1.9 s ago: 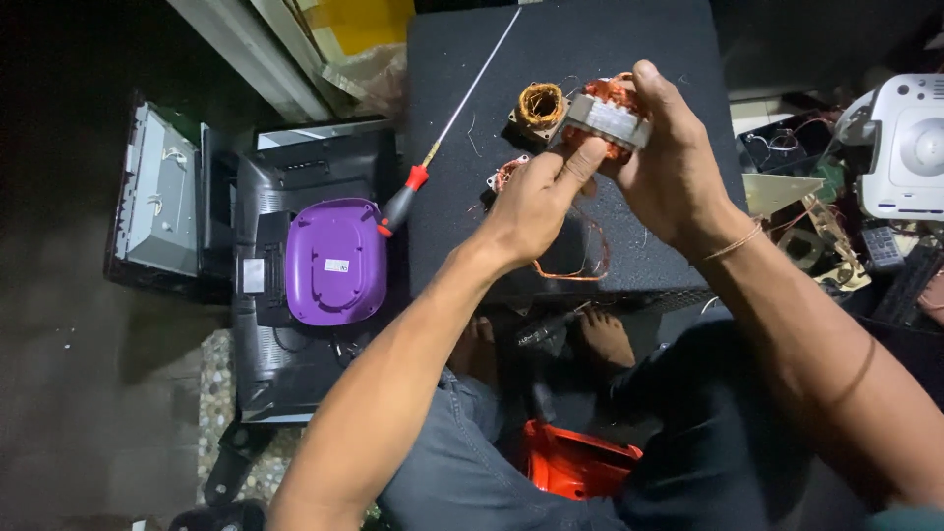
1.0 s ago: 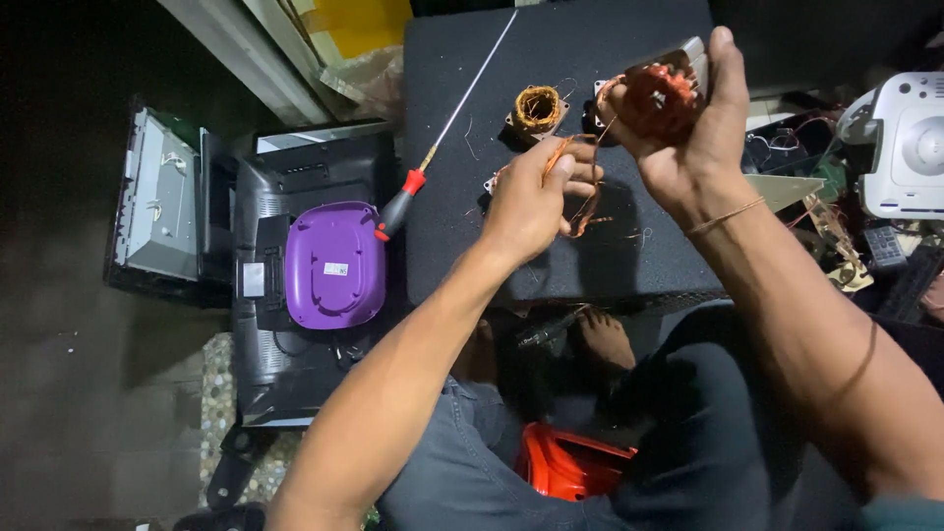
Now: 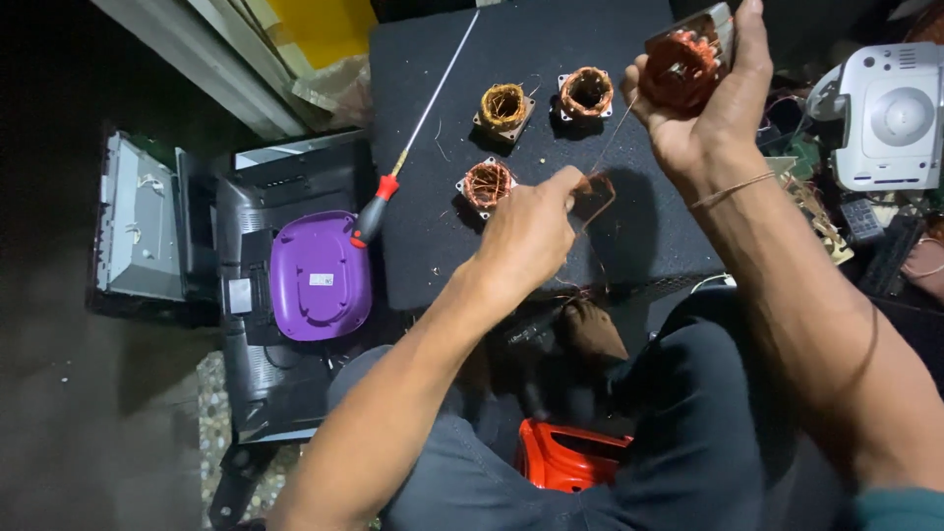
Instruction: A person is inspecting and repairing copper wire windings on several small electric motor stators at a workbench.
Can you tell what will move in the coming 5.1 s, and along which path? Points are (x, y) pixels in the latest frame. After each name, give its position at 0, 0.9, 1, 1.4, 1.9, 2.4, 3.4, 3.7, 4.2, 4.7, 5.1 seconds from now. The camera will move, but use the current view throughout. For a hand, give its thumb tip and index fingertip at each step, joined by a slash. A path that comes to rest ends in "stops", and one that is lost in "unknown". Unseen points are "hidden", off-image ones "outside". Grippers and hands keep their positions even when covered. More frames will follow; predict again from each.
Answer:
motor stator with reddish copper windings: (686, 62) (692, 65) (712, 52) (742, 59) (653, 80) (564, 186) (601, 132) (616, 128) (598, 119) (617, 107) (680, 55)
loose loop of copper wire: (587, 204) (613, 218) (627, 266) (546, 324) (573, 210) (510, 136) hidden hidden hidden (595, 212) (620, 224)
left hand: (563, 201)/(579, 192) (609, 165)/(630, 198) (627, 207)/(640, 232) (589, 259)/(605, 295) (587, 244)/(567, 254) (509, 151)/(498, 148) (560, 179)/(560, 177) (607, 203)/(624, 190) (596, 179)/(616, 163) (609, 211)/(613, 170) (627, 252)/(624, 196)
right hand: (749, 17)/(678, 32) (752, 8)/(679, 42) (766, 1)/(700, 28) (795, 11)/(740, 29) (680, 27)/(663, 59) (572, 132)/(542, 177) (631, 80)/(589, 122) (638, 93)/(622, 138) (624, 89)/(606, 129) (652, 53)/(587, 83) (717, 13)/(664, 34)

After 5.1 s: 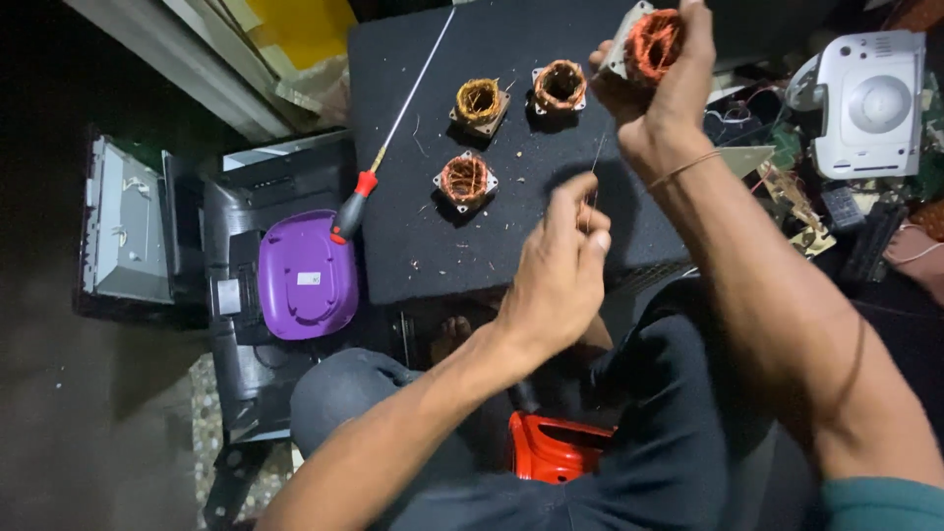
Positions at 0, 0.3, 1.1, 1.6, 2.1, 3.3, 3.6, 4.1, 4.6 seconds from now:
motor stator with reddish copper windings: (646, 44) (667, 47) (688, 46) (674, 48) (680, 52) (689, 56) (691, 56) (722, 48) (709, 52)
loose loop of copper wire: (590, 209) (578, 247) (557, 185) (541, 213) (561, 243) (561, 244) (575, 244) (575, 231) (573, 250)
left hand: (597, 237)/(593, 183) (582, 236)/(587, 207) (586, 214)/(597, 186) (540, 195)/(527, 162) (575, 215)/(557, 192) (588, 222)/(568, 202) (528, 158)/(579, 201) (518, 189)/(533, 179) (585, 207)/(582, 215)
right hand: (678, 2)/(632, 24) (708, 2)/(649, 24) (739, 2)/(680, 14) (739, 0)/(655, 10) (738, 7)/(652, 16) (743, 8)/(661, 20) (748, 7)/(663, 24) outside/(706, 6) (758, 5)/(690, 19)

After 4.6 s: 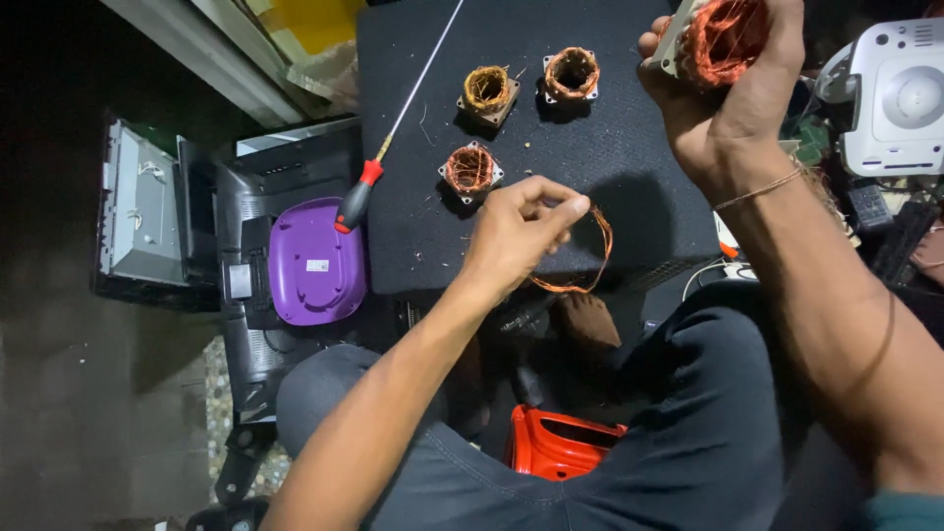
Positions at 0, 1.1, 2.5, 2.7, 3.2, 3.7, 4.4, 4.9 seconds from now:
motor stator with reddish copper windings: (715, 40) (737, 34) (712, 42) (687, 48) (651, 53) (570, 84) (567, 125) (568, 154)
loose loop of copper wire: (571, 248) (561, 215) (516, 204) (509, 215) (490, 247) (564, 217) (594, 219) (610, 220)
left hand: (584, 203)/(581, 211) (529, 166)/(532, 207) (531, 221)/(522, 231) (573, 200)/(533, 147) (602, 171)/(607, 183) (580, 156)/(583, 162) (581, 168)/(569, 172) (586, 196)/(585, 216)
right hand: outside/(697, 4) outside/(725, 2) outside/(701, 10) outside/(672, 20) outside/(648, 35) (549, 88)/(566, 54) (569, 156)/(567, 98) (581, 195)/(568, 145)

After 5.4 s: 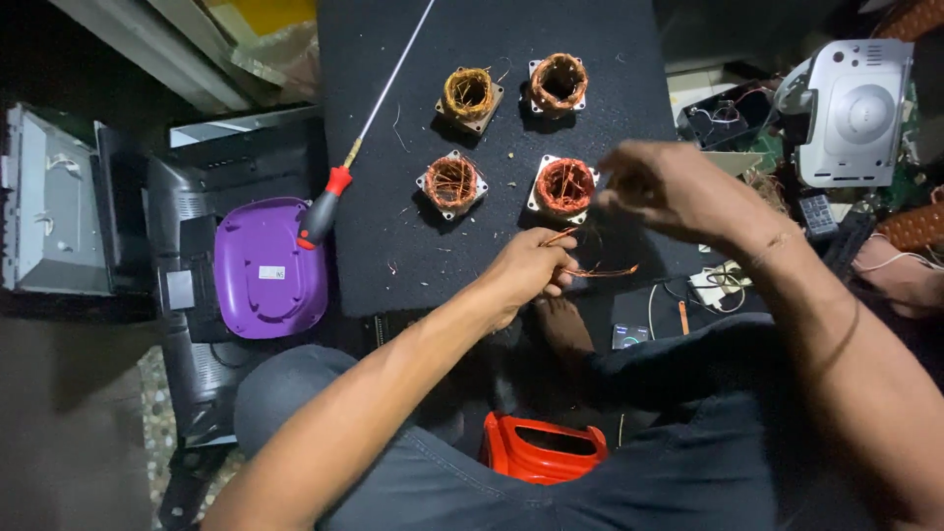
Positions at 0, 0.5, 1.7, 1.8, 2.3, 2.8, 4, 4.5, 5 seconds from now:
motor stator with reddish copper windings: (563, 189) (563, 189) (578, 186) (578, 184) (579, 189) (579, 190) (575, 191) (579, 184) (583, 188)
loose loop of copper wire: (590, 258) (558, 261) hidden hidden (537, 363) (559, 413) hidden (581, 37) (596, 47)
left hand: (570, 256)/(575, 248) (565, 286)/(555, 251) (557, 229)/(595, 187) (574, 222)/(598, 191) (574, 211)/(581, 196) (569, 214)/(578, 200) (578, 224)/(581, 196) (600, 214)/(561, 161) (609, 218)/(574, 160)
right hand: (622, 207)/(602, 186) (576, 281)/(579, 256) (560, 293)/(560, 266) (579, 313)/(568, 260) (542, 414)/(511, 399) (566, 498)/(553, 485) unknown

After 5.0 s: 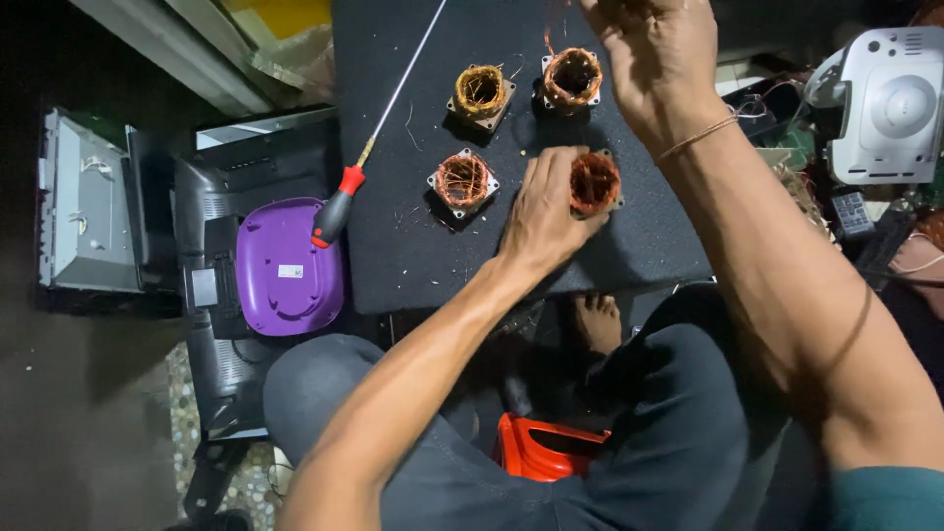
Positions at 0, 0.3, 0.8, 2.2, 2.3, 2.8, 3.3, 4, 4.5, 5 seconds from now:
motor stator with reddish copper windings: (593, 184) (610, 221) (632, 262) (559, 172) (564, 169) (584, 156) (585, 170) (583, 171) (581, 183) (581, 185)
loose loop of copper wire: (606, 39) (615, 45) (580, 78) (614, 210) (610, 225) (626, 240) (638, 236) (627, 253) (629, 304) (648, 283)
left hand: (620, 215)/(584, 156) (615, 264)/(599, 184) (643, 321)/(629, 203) (587, 198)/(548, 136) (594, 192)/(553, 132) (609, 175)/(571, 127) (606, 200)/(586, 134) (601, 197)/(586, 131) (600, 214)/(596, 148) (598, 215)/(594, 148)

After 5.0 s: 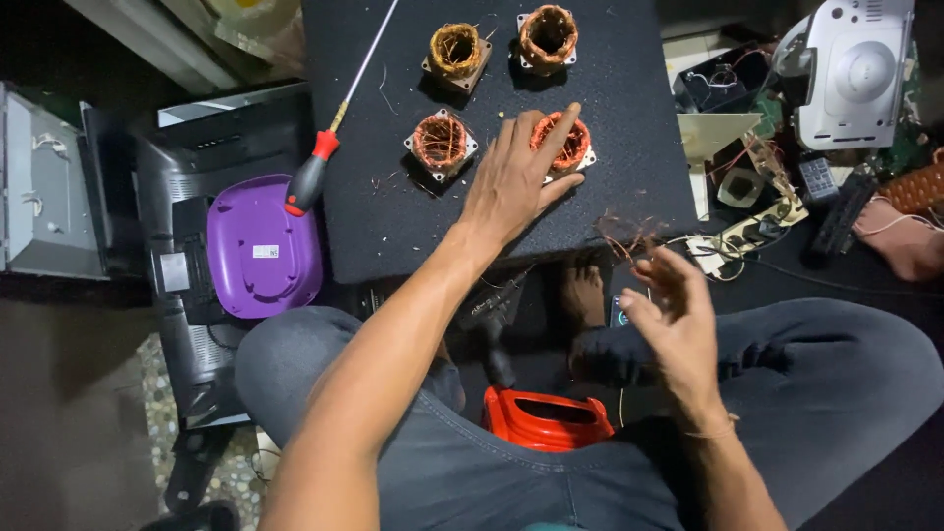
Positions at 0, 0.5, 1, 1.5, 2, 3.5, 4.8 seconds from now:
loose loop of copper wire: (631, 243) (589, 272) (619, 257) (598, 296) (592, 299) (598, 314) (598, 417)
right hand: (623, 296)/(670, 247) (581, 304)/(596, 308) (644, 265)/(634, 320) (666, 282)/(655, 317) (589, 320)/(590, 300) (621, 321)/(610, 304) (624, 409)/(608, 414)

